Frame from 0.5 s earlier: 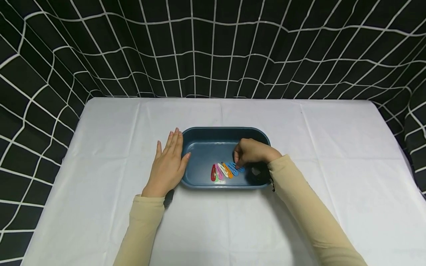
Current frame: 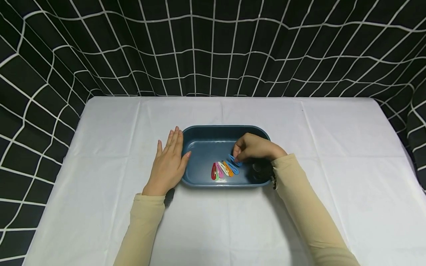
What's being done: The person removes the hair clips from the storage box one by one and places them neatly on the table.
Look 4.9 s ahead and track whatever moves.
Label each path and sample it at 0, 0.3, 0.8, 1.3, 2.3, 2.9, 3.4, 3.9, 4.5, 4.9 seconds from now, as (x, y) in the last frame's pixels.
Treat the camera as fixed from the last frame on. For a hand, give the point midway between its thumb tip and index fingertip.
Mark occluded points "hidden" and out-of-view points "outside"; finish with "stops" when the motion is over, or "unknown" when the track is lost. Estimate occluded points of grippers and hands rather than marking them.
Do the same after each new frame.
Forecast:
blue hair clip: (236, 161) (234, 151) (244, 139) (254, 136) (273, 133) (280, 139) (273, 143) stops
right hand: (243, 158) (243, 149) (252, 139) (261, 137) (279, 133) (284, 139) (278, 141) stops

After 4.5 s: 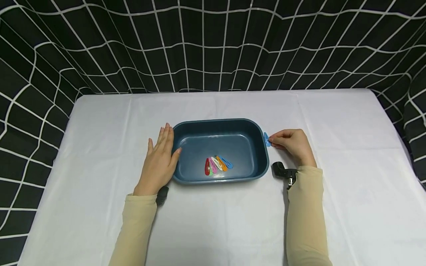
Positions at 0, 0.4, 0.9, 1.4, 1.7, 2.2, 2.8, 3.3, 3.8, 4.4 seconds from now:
right hand: (274, 138) (275, 138) (279, 135) (282, 130) (274, 132) (257, 136) (248, 139) (235, 142) (232, 151) (235, 155)

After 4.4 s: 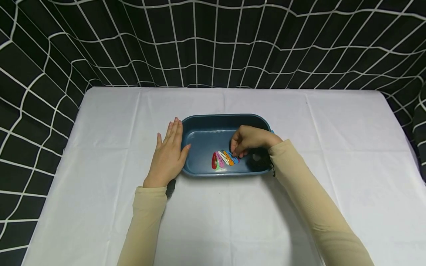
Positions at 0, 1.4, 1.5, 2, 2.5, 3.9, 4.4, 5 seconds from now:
blue hair clip: (234, 157) (233, 154) (233, 152) (233, 147) (233, 141) (250, 135) (257, 134) (265, 132)
right hand: (242, 152) (242, 151) (242, 150) (240, 145) (241, 139) (257, 135) (264, 134) (270, 132)

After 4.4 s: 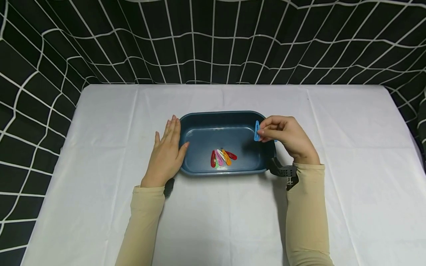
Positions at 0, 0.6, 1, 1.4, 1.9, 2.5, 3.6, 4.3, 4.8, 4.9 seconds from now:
blue hair clip: (257, 132) (265, 130) (271, 128) (274, 127) (282, 128) (283, 133) (280, 135) stops
right hand: (263, 132) (270, 130) (276, 129) (279, 128) (285, 128) (287, 132) (285, 134) stops

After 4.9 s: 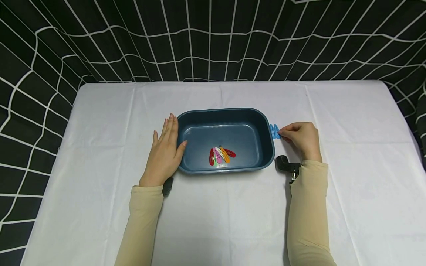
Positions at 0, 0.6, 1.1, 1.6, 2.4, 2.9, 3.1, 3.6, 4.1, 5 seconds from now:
right hand: (284, 132) (284, 132) (286, 131) (289, 125) (281, 122) (272, 125) (269, 126) (261, 128) (250, 131) (234, 142)

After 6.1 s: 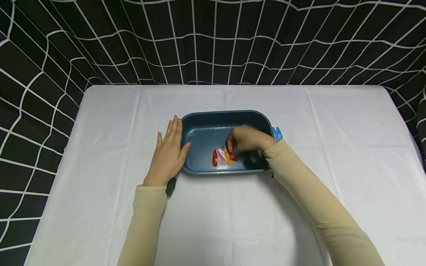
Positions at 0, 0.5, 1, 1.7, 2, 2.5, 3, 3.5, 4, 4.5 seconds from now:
red hair clip: (235, 157) (235, 155) (233, 150) (233, 143) (235, 141) (242, 137) (244, 137) (250, 136) (257, 132) (264, 129)
right hand: (239, 154) (241, 153) (241, 148) (240, 142) (242, 141) (249, 137) (252, 138) (257, 136) (263, 133) (270, 130)

